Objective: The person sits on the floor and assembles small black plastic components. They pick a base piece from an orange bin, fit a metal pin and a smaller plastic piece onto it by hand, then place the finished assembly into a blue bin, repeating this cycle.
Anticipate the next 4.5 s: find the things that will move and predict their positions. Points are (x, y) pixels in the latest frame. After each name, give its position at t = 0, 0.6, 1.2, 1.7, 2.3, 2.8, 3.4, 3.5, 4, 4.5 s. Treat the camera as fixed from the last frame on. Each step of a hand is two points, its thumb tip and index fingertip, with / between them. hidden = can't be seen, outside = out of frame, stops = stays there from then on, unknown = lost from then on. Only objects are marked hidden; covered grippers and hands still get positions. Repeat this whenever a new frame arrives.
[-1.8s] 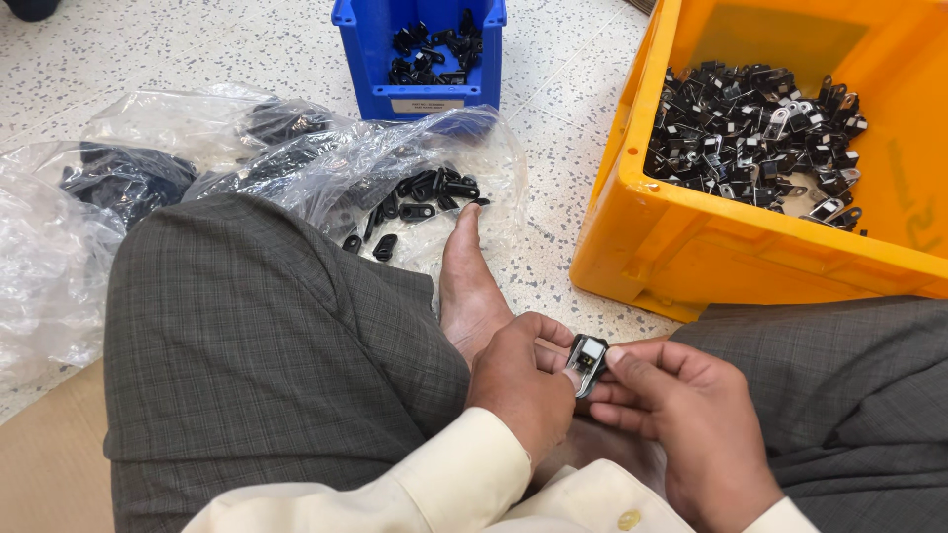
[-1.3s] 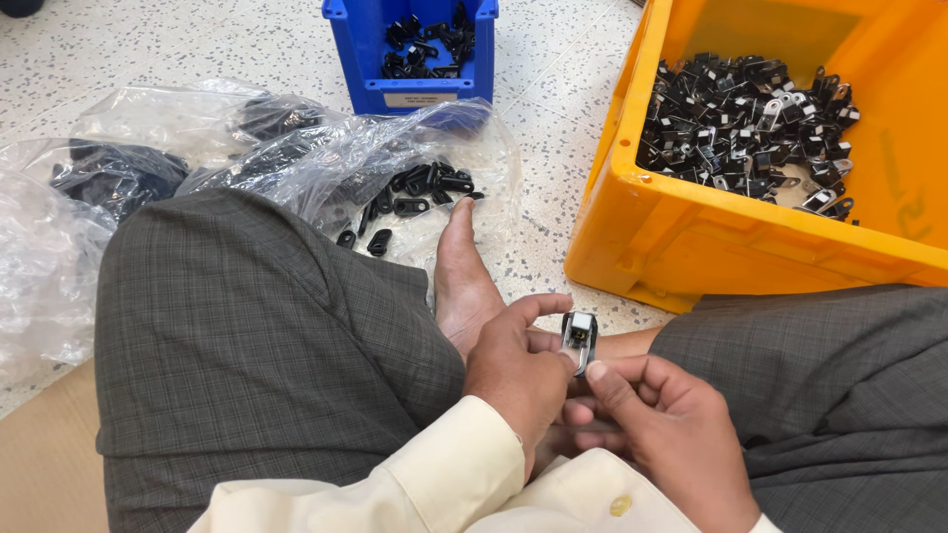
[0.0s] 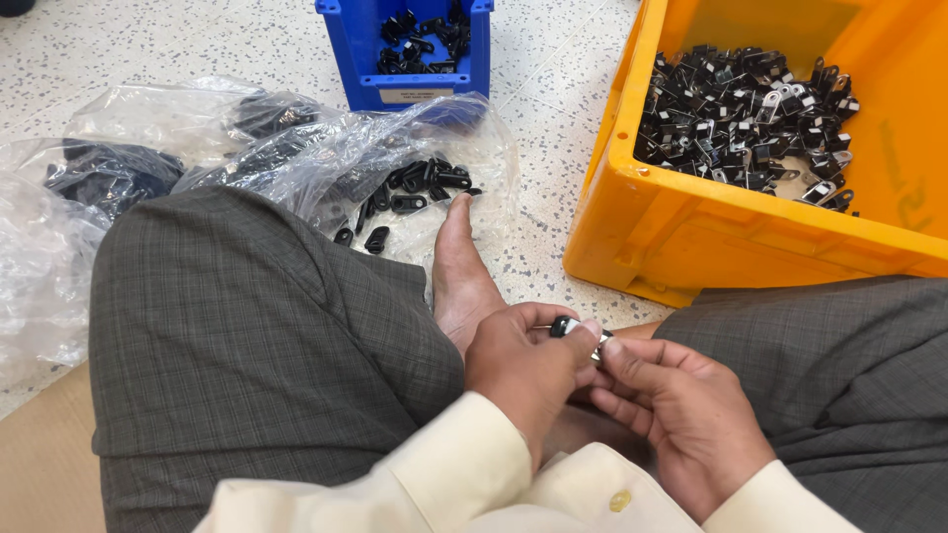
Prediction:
black and silver clip assembly: (581, 336) (582, 334) (588, 342) (595, 341) (585, 334) (588, 326) (577, 321) (577, 315) (588, 335) (581, 327)
left hand: (592, 322)/(576, 317) (579, 317)/(569, 324) (594, 348)/(575, 348) (591, 335)/(585, 346) (601, 349)/(571, 343) (606, 337)/(572, 341) (601, 331)/(564, 335) (589, 323)/(557, 334) (583, 328)/(571, 343) (578, 330)/(565, 343)
right hand: (620, 348)/(609, 348) (606, 347)/(603, 344) (626, 342)/(617, 341) (616, 345)/(606, 348) (617, 330)/(606, 345) (626, 315)/(620, 325) (607, 348)/(591, 354) (598, 354)/(582, 349) (606, 353)/(591, 358) (594, 360)/(587, 352)

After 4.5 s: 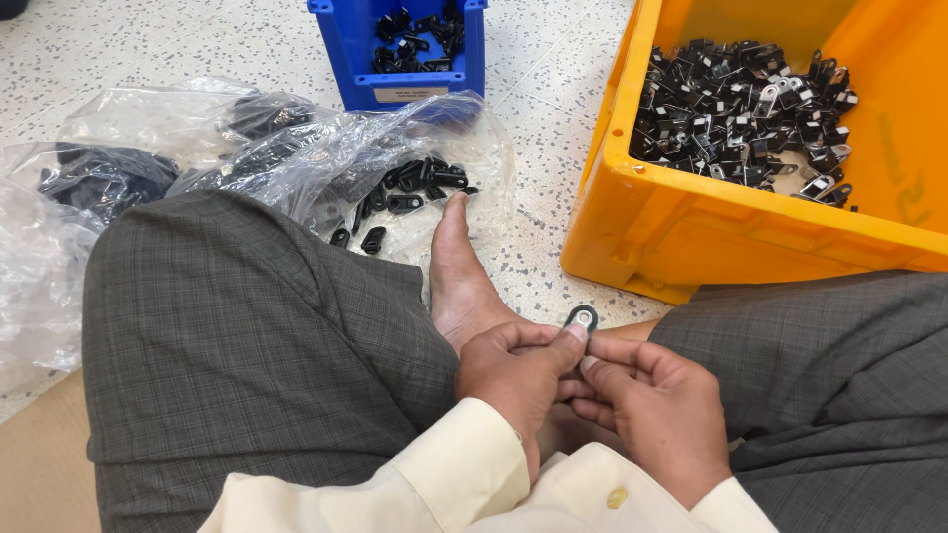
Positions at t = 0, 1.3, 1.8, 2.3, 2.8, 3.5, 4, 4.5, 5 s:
black oval plastic piece: hidden hidden hidden hidden hidden hidden (552, 316) (568, 314) (601, 359)
left hand: (576, 329)/(563, 342) (578, 309)/(578, 333) (570, 320)/(563, 333) (380, 227)/(391, 217) (384, 250)/(387, 238) (511, 255)/(520, 250) (545, 309)/(558, 302) (569, 297)/(565, 287) (599, 345)/(596, 334)
right hand: (592, 358)/(585, 350) (615, 306)/(604, 299) (590, 343)/(589, 317) (522, 57)/(535, 31) (456, 167)/(368, 178) (419, 303)/(425, 268) (659, 180)/(656, 165) (778, 143)/(766, 169) (703, 335)/(704, 317)

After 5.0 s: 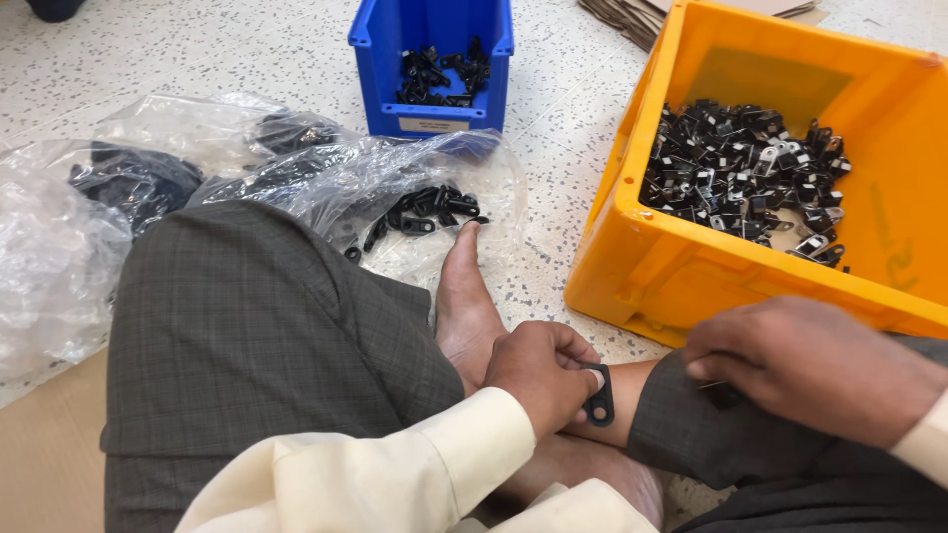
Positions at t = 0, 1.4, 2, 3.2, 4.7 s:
black oval plastic piece: (597, 394) (602, 396) (599, 403) (601, 366) (621, 361)
black base with metal tab: (720, 392) (638, 363) (612, 387) (611, 368) (629, 356)
left hand: (596, 380)/(593, 369) (585, 367)/(585, 378) (583, 365)/(584, 375) (598, 376)/(593, 340) (610, 379)/(615, 328)
right hand: (697, 378)/(699, 361) (646, 380)/(659, 358) (605, 398)/(624, 372) (633, 368)/(625, 366) (654, 367)/(638, 374)

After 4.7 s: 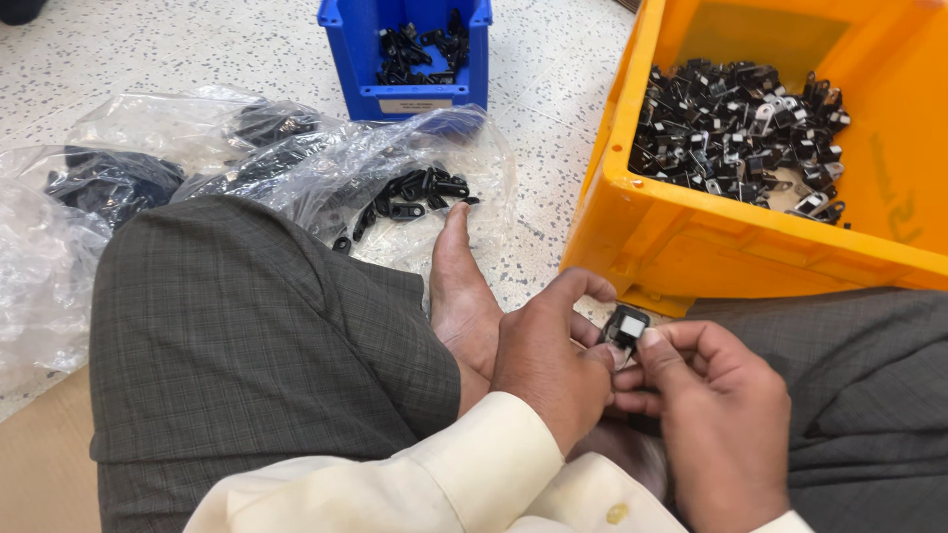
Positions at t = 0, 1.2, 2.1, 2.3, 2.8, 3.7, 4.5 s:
black oval plastic piece: (621, 335) (596, 314) (613, 319) (607, 317) (605, 318) (594, 326) (604, 311)
black base with metal tab: (628, 329) (595, 308) (619, 325) (616, 317) (613, 318) (594, 326) (622, 309)
left hand: (610, 353)/(612, 302) (605, 332)/(587, 293) (628, 323)/(616, 307) (613, 315)/(603, 306) (608, 317)/(603, 313) (583, 309)/(588, 320) (610, 347)/(593, 282)
right hand: (654, 339)/(639, 346) (633, 339)/(627, 332) (648, 335)/(639, 335) (640, 341)/(627, 332) (625, 346)/(616, 347) (621, 339)/(614, 337) (656, 310)/(634, 308)

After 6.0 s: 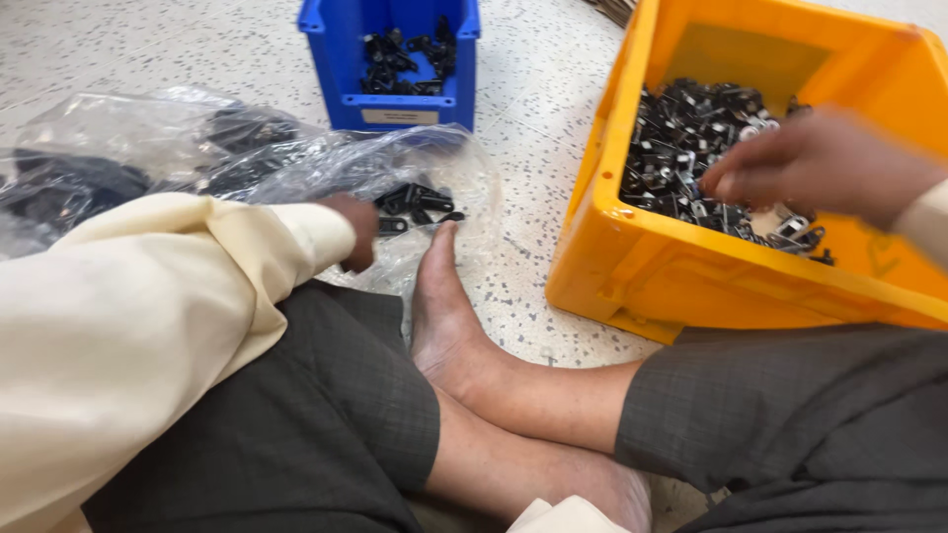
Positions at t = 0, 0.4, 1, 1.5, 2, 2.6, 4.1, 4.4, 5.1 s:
black oval plastic piece: hidden hidden hidden hidden (585, 249) (569, 326) (535, 390) (546, 390) (549, 374)
black base with metal tab: hidden hidden hidden hidden (777, 169) (689, 361) (576, 378) (564, 378) (558, 379)
blue plastic bin: (394, 56) (396, 49) (392, 66) (423, 75) stops
left hand: (353, 263)/(351, 255) (447, 101)/(447, 106) (406, 112)/(417, 115) (468, 132)/(459, 138) (586, 215)/(587, 246) (578, 352)/(561, 318) (525, 377)/(525, 361) (532, 367)/(528, 368) (533, 376)/(531, 366)
right hand: (626, 134)/(627, 119) (440, 319)/(431, 265) (625, 255)/(620, 226) (659, 221)/(651, 204) (811, 176)/(779, 168) (695, 379)/(689, 332) (575, 390)/(594, 363) (559, 390)/(577, 363) (552, 390)/(558, 362)

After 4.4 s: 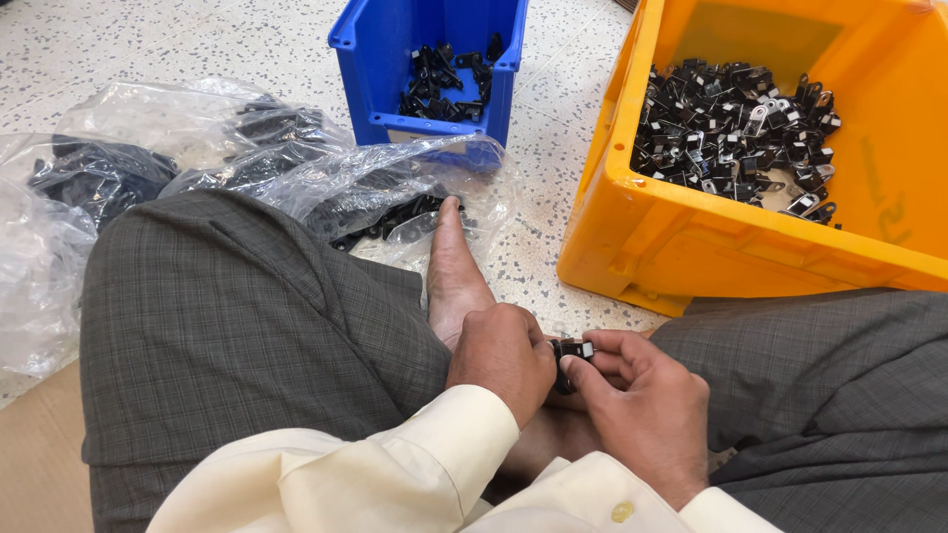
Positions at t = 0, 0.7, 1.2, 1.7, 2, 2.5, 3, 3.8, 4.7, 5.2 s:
black oval plastic piece: (558, 364) (562, 348) (571, 329) (582, 310) (572, 314) (569, 306) (583, 312) (569, 302) stops
black base with metal tab: (576, 352) (570, 352) (580, 334) (589, 314) (583, 317) (573, 305) (587, 298) (572, 293) (568, 296) (569, 307)
left hand: (545, 343)/(541, 344) (546, 350)/(543, 341) (560, 344)/(559, 340) (567, 332)/(580, 307) (559, 334)/(567, 280) (566, 338)/(556, 304) (584, 323)/(565, 294) (565, 319)/(561, 271) (571, 320)/(555, 282) (594, 326)/(569, 280)
right hand: (572, 364)/(589, 339) (565, 363)/(571, 337) (575, 349)/(574, 335) (599, 326)/(593, 313) (606, 317)/(595, 312) (592, 306)/(599, 302) (609, 303)/(599, 318) (594, 331)/(587, 316) (592, 317)/(587, 314) (599, 321)/(590, 323)

